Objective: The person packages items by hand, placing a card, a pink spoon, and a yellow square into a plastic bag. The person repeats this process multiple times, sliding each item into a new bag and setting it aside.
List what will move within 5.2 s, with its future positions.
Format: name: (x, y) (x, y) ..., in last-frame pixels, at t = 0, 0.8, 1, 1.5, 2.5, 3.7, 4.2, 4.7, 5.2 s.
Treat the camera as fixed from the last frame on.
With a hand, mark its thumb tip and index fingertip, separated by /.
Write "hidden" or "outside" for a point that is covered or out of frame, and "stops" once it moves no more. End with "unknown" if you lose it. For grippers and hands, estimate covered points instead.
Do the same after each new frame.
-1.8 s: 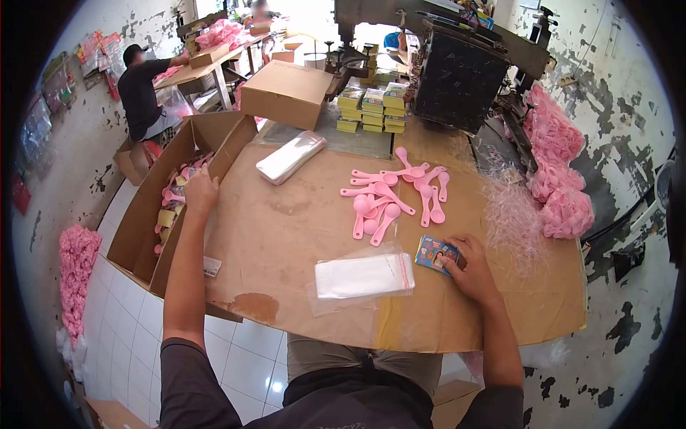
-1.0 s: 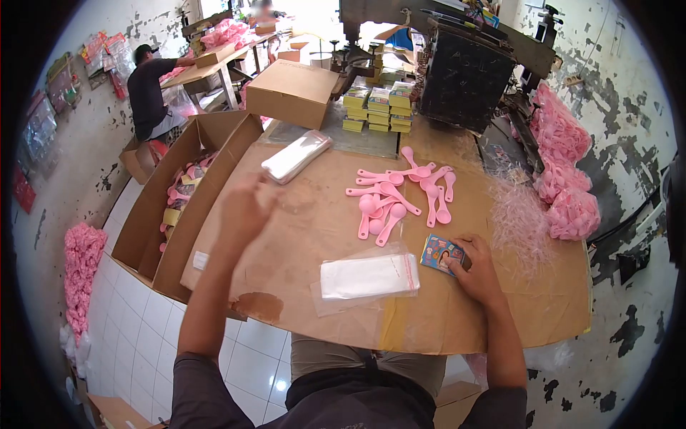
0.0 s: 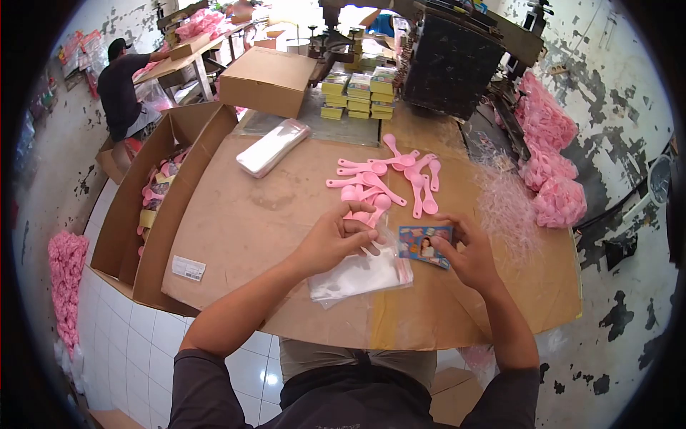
blue picture card with yellow back: (424, 242) (388, 261) (394, 248) (370, 262) (375, 264) (371, 272) (375, 275) (364, 287) (376, 274)
pink plastic spoon: (428, 196) (428, 196) (428, 196) (428, 197) (411, 211) (371, 278) (379, 259) (379, 250) (379, 243)
clear plastic bag: (356, 268) (358, 278) (361, 271) (361, 268) (365, 271) (366, 271) (370, 268) (367, 274) (377, 263)
left hand: (374, 235)/(373, 215) (387, 257)/(385, 219) (384, 259)/(384, 219) (378, 243)/(381, 224) (380, 248)/(385, 230) (378, 251)/(389, 226) (380, 256)/(390, 235) (376, 252)/(381, 221) (375, 236)/(380, 210)
right hand: (437, 240)/(438, 222) (401, 251)/(400, 228) (410, 239)/(413, 224) (430, 204)/(432, 195) (415, 203)/(424, 166) (406, 259)/(403, 246) (406, 240)/(405, 227) (390, 232)/(390, 217) (520, 200)/(515, 197)

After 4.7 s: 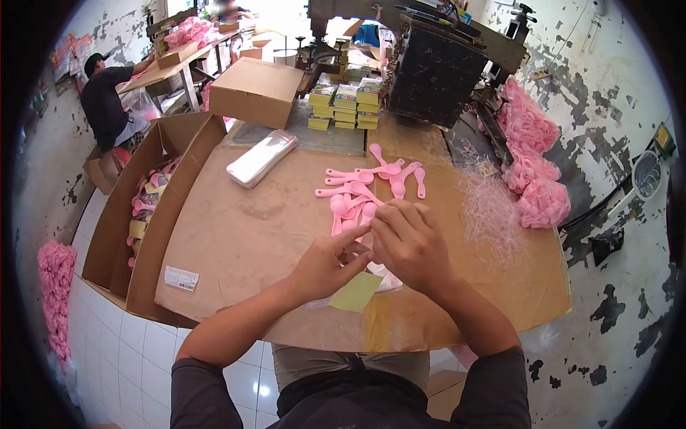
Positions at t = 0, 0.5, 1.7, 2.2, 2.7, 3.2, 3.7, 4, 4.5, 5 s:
blue picture card with yellow back: (357, 291) (368, 278) (377, 267) (378, 271) (379, 272) (374, 248) hidden hidden hidden hidden
blue picture card with yellow back: (422, 253) (422, 253) (422, 253) (422, 253) (422, 253) (422, 253) (420, 254) (423, 251) (404, 257) (410, 238)
pink plastic spoon: (370, 255) (370, 248) (374, 240) (381, 242) (378, 241) (379, 215) hidden hidden hidden hidden
clear plastic bag: (359, 279) (368, 267) (377, 264) (378, 267) (380, 266) (374, 246) hidden hidden hidden hidden
clear plastic bag: hidden (351, 284) (351, 284) (351, 284) (351, 284) (351, 284) (351, 284) (364, 275) (369, 261) (366, 271)
left hand: (367, 257)/(370, 227) (365, 242)/(369, 217) (362, 239)/(370, 233) (361, 242)/(369, 236) (366, 244)/(371, 234) (359, 244)/(363, 237) (328, 215)/(330, 197) (360, 269)/(357, 249) (357, 245)/(357, 225) (368, 252)/(364, 229)
right hand: (380, 237)/(379, 223) (503, 203)/(498, 200) (395, 241)/(390, 235) (398, 244)/(391, 241) (399, 244)/(394, 234) (404, 240)/(396, 223) (430, 252)/(429, 235) (430, 247)/(432, 240) (404, 256)/(403, 243) (410, 240)/(410, 226)

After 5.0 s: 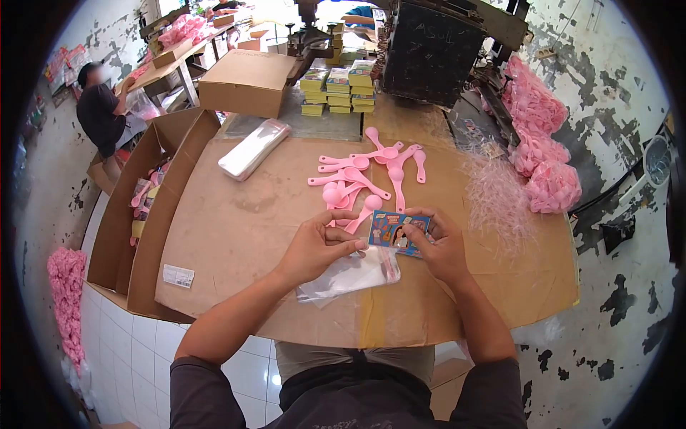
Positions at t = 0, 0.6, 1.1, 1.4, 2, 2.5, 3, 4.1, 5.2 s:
blue picture card with yellow back: (399, 231) (372, 248) (350, 263) (352, 261) (358, 270) (354, 265) (379, 260) (357, 283) (359, 262)
pink plastic spoon: (420, 165) (420, 165) (420, 162) (426, 195) (387, 224) (346, 280) (368, 243) hidden (369, 236)
clear plastic bag: (345, 269) (351, 273) (336, 277) (336, 274) (344, 283) (339, 280) (348, 272) (343, 287) (379, 262)
left hand: (360, 244)/(356, 219) (365, 250)/(366, 226) (356, 236)/(358, 220) (359, 240)/(363, 226) (366, 251)/(373, 239) (363, 247)/(369, 234) (365, 268)/(374, 236) (363, 258)/(365, 221) (350, 227)/(356, 225)
right hand: (406, 230)/(406, 214) (393, 234)/(389, 222) (430, 188)/(418, 176) (432, 194)/(425, 182) (398, 214)/(402, 180) (385, 239)/(378, 226) (390, 241)/(390, 232) (379, 218)/(378, 207) (374, 247)/(366, 232)

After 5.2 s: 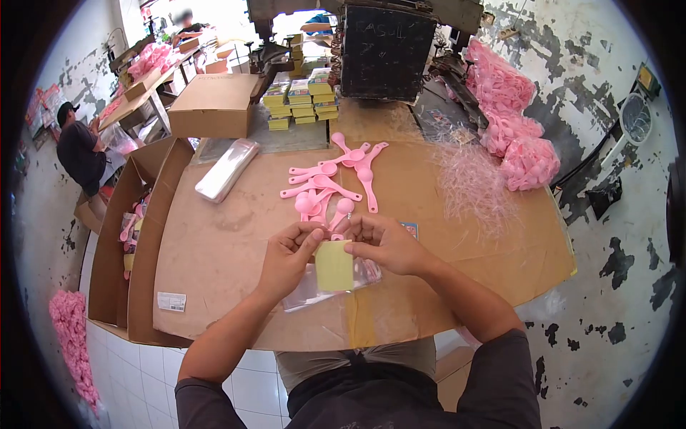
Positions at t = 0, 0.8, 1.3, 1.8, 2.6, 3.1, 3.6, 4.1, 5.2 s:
blue picture card with yellow back: (334, 265) (350, 272) (350, 269) (351, 270) (346, 262) (156, 214) hidden hidden hidden
blue picture card with yellow back: (408, 230) (408, 230) (408, 230) (408, 230) (408, 230) (408, 230) (405, 244) (376, 248) (353, 263)
pink plastic spoon: (337, 238) (347, 244) (350, 245) (348, 243) (234, 217) (171, 200) hidden hidden hidden
clear plastic bag: (334, 261) (349, 269) (349, 267) (350, 268) (346, 261) (158, 213) hidden hidden hidden
clear plastic bag: (305, 292) (305, 292) (305, 292) (305, 292) (305, 292) (305, 292) (336, 279) (332, 243) (322, 274)
left hand: (320, 232)/(327, 229) (332, 248)/(335, 237) (329, 250)/(336, 242) (329, 248)/(335, 241) (325, 241)/(328, 230) (158, 242)/(165, 222) (337, 264)/(332, 249) (322, 232)/(320, 220) (344, 243)/(344, 245)
right hand: (346, 248)/(336, 235) (361, 240)/(354, 237) (366, 240)/(357, 237) (372, 243)/(362, 240) (360, 260)/(350, 244) (397, 226)/(395, 209) (405, 225)/(405, 215) (382, 234)/(378, 226) (381, 219)/(379, 208)

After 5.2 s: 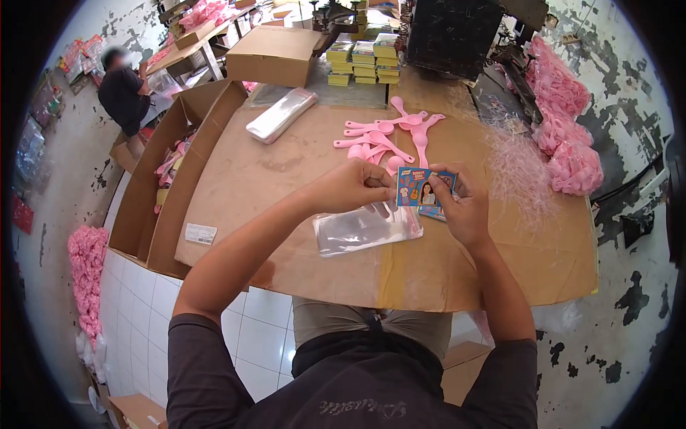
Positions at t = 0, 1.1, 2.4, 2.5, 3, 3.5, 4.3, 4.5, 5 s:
blue picture card with yellow back: (424, 188) (423, 177) (381, 194) (380, 197) (367, 184) (335, 102) (365, 196) (356, 179) (386, 185)
pink plastic spoon: (421, 148) (421, 148) (418, 175) (416, 178) (378, 225) (400, 179) (381, 255) (384, 242) (390, 241)
clear plastic bag: (375, 212) (375, 227) (373, 221) (372, 223) (371, 214) (383, 187) (386, 214) (383, 204) (392, 200)
left hand: (395, 195)/(393, 199) (400, 210)/(402, 206) (397, 195)/(401, 195) (396, 196)/(400, 196) (393, 189)/(403, 188) (393, 205)/(408, 178) (395, 204)/(400, 173) (391, 193)/(397, 167) (388, 183)/(392, 161)
right hand: (434, 179)/(434, 168) (412, 202)/(412, 189) (429, 151)/(433, 133) (427, 153)/(433, 139) (410, 182)/(401, 171) (419, 170)/(419, 158) (408, 178)/(410, 161) (478, 165)/(475, 171) (498, 174)/(500, 153)

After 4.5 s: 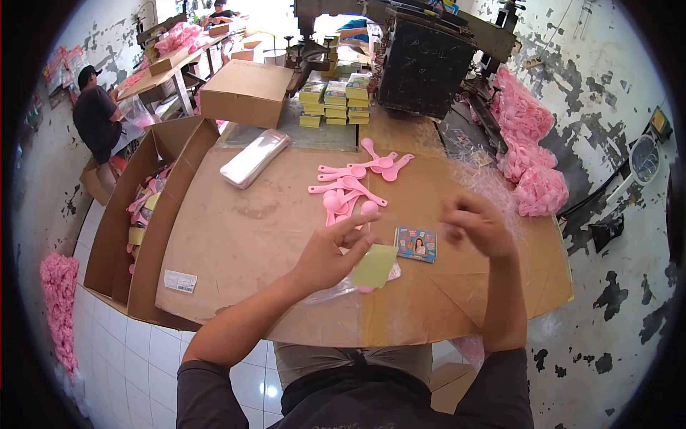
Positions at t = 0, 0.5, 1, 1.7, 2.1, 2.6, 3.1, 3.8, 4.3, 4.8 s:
blue picture card with yellow back: (373, 266) (374, 260) (381, 252) (382, 256) (384, 253) (348, 191) hidden hidden hidden hidden
blue picture card with yellow back: (416, 245) (416, 245) (416, 245) (416, 245) (416, 245) (416, 245) (418, 245) (397, 254) (414, 233) (398, 257)
pink plastic spoon: (367, 286) (372, 284) (379, 276) (379, 283) (381, 282) (356, 224) hidden hidden hidden hidden
clear plastic bag: (372, 261) (374, 255) (381, 251) (382, 257) (384, 255) (349, 196) hidden hidden hidden hidden
clear plastic bag: hidden (350, 278) (350, 278) (350, 278) (350, 278) (350, 278) (350, 278) (362, 263) (369, 260) (370, 272)
left hand: (371, 243)/(376, 217) (367, 232)/(370, 210) (369, 232)/(374, 219) (364, 233)/(373, 227) (364, 235)/(373, 227) (334, 201)/(337, 193) (347, 224)/(341, 210) (353, 244)/(353, 240) (367, 243)/(365, 225) (377, 260)/(379, 233)
right hand: (453, 211)/(450, 217) (469, 212)/(470, 192) (396, 236)/(390, 226) (404, 237)/(396, 231) (400, 243)/(394, 219) (412, 226)/(407, 204) (420, 246)/(419, 228) (397, 255)/(392, 248) (411, 230)/(407, 219) (391, 253)/(385, 238)

